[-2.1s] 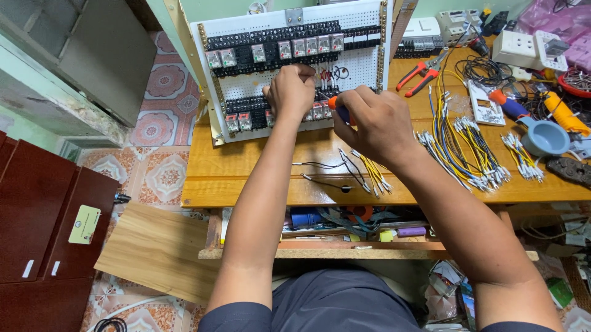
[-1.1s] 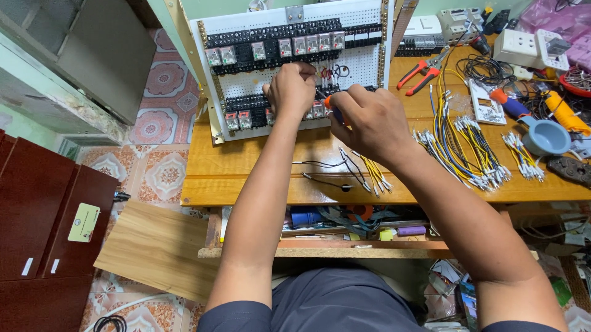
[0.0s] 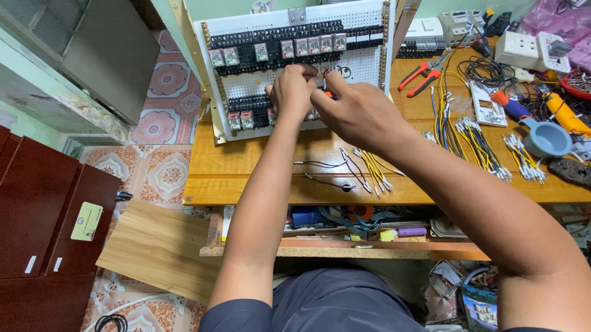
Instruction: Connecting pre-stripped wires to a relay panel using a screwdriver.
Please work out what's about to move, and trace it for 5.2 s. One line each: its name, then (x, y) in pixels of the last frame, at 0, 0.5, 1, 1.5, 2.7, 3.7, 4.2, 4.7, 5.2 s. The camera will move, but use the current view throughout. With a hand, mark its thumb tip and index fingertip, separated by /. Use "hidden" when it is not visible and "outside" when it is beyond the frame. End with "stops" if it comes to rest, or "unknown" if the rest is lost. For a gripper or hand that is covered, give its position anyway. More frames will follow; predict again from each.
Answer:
orange and blue screwdriver: (329, 94) (328, 98) (327, 102) (328, 104) (352, 85) (347, 93) stops
right hand: (326, 105)/(322, 100) (324, 106)/(317, 101) (326, 110)/(319, 107) (325, 117)/(320, 110) (367, 97)/(364, 96) (360, 103)/(352, 106) (357, 104)/(357, 105) stops

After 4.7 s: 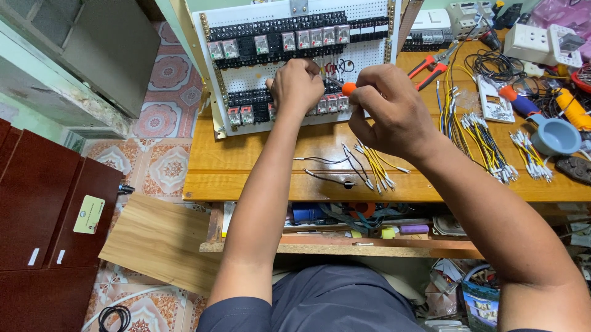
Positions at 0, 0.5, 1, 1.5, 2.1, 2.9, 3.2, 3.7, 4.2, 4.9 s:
orange and blue screwdriver: (348, 89) (349, 88) (350, 89) (348, 90) (346, 93) (328, 92) (326, 88) (322, 87) (334, 91) (328, 98)
right hand: (360, 99)/(359, 98) (361, 98)/(360, 100) (362, 99)/(362, 100) (360, 99)/(360, 102) (357, 103)/(357, 103) (350, 110)/(335, 99) (337, 111)/(333, 101) (334, 104)/(331, 90) (333, 108)/(326, 90) (327, 100)/(332, 94)

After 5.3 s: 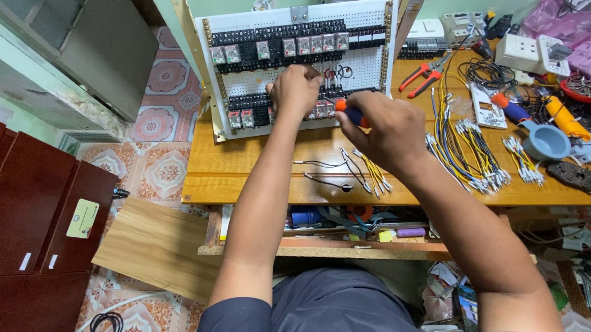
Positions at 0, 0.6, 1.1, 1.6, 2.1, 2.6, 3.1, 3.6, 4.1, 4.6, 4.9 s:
orange and blue screwdriver: (343, 106) (403, 116) (406, 115) (406, 116) (405, 115) (405, 114) (406, 114) (426, 103) (432, 113) (434, 116) (419, 128)
short yellow wire with white ends: (388, 168) (388, 168) (388, 168) (388, 168) (388, 168) (388, 168) (388, 168) (388, 168) (388, 168) (402, 163) (404, 128)
left hand: (317, 79)/(317, 80) (320, 77)/(318, 76) (315, 78)/(314, 78) (315, 77)/(315, 77) (315, 78)/(314, 79) (313, 78)/(313, 78) (313, 78)/(315, 76) (330, 76)/(332, 80) (377, 159)/(376, 158) (387, 158)/(383, 151) (396, 131)/(390, 127)
right hand: (342, 113)/(347, 103) (421, 120)/(423, 119) (428, 118)/(428, 118) (427, 116)/(427, 117) (426, 115)/(427, 117) (427, 115)/(427, 118) (429, 115)/(430, 116) (453, 107)/(443, 110) (418, 120)/(412, 113) (411, 119)/(411, 115) (400, 126)/(402, 122)

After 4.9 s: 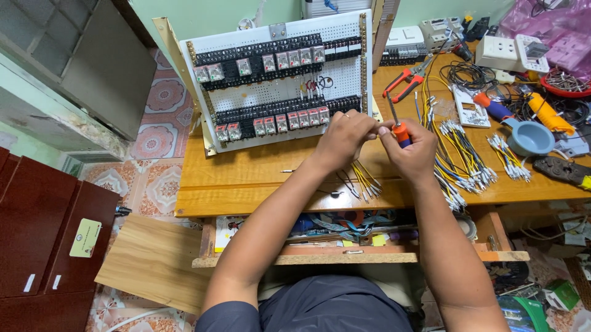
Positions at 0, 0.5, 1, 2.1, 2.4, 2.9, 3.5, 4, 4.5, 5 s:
orange and blue screwdriver: (400, 131) (393, 135) (377, 138) (367, 145) (368, 139) (373, 137) (364, 145) stops
short yellow wire with white ends: (378, 132) (360, 131) (347, 131) (344, 155) (347, 154) (345, 148) (344, 153) (345, 153) (339, 145) (334, 137)
left hand: (379, 135)/(374, 131) (346, 137)/(349, 136) (338, 147)/(339, 142) (344, 159)/(349, 156) (339, 155)/(345, 156) (336, 151)/(339, 152) (340, 156)/(347, 158) (343, 158)/(346, 154) (331, 146)/(331, 142) (326, 141)/(324, 135)
right hand: (382, 130)/(383, 126) (376, 129)/(376, 125) (364, 135)/(366, 133) (344, 152)/(354, 155) (353, 145)/(358, 156) (354, 139)/(356, 147) (347, 149)/(348, 149) (348, 152)/(352, 158) (345, 149)/(346, 146) (346, 145)/(348, 140)

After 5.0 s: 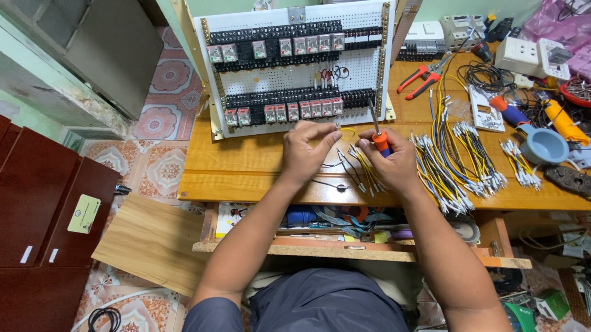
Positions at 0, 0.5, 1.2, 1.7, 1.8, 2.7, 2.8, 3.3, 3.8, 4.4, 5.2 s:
orange and blue screwdriver: (379, 138) (386, 135) (380, 138) (367, 134) (368, 130) (327, 66) (326, 65) hidden hidden (316, 59) (312, 63)
short yellow wire with white ends: (349, 130) (308, 72) (314, 74) (316, 75) (317, 74) hidden hidden hidden hidden hidden hidden
left hand: (339, 134)/(338, 128) (301, 77)/(299, 73) (309, 73)/(311, 72) (309, 75)/(311, 74) (309, 76)/(311, 75) (310, 76)/(311, 78) (310, 75)/(309, 79) (313, 59)/(304, 87) (311, 61)/(305, 86) (310, 72)/(309, 87) (305, 72)/(309, 87)
right hand: (359, 140)/(361, 135) (367, 136)/(368, 132) (365, 140)/(365, 137) (365, 147)/(377, 133) (372, 146)/(381, 132) (331, 69)/(332, 63) (331, 70)/(327, 56) (300, 65)/(298, 50) (300, 70)/(296, 58) (325, 63)/(310, 43) (325, 65)/(310, 52)

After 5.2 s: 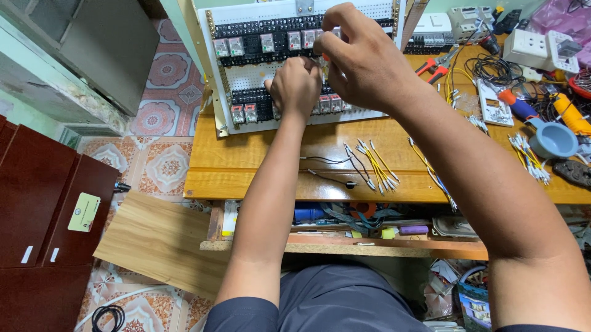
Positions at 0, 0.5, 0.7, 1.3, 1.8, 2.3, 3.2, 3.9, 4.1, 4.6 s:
orange and blue screwdriver: (326, 57) hidden hidden hidden hidden hidden (326, 60) (321, 64) (331, 58) (376, 69)
right hand: (339, 59)/(324, 46) (321, 65)/(327, 56) (317, 61)/(327, 55) (318, 63)/(326, 57) (316, 70)/(327, 56) (327, 68)/(320, 58) (312, 65)/(333, 46) (320, 59)/(330, 60) (325, 49)/(336, 45) (387, 67)/(397, 67)

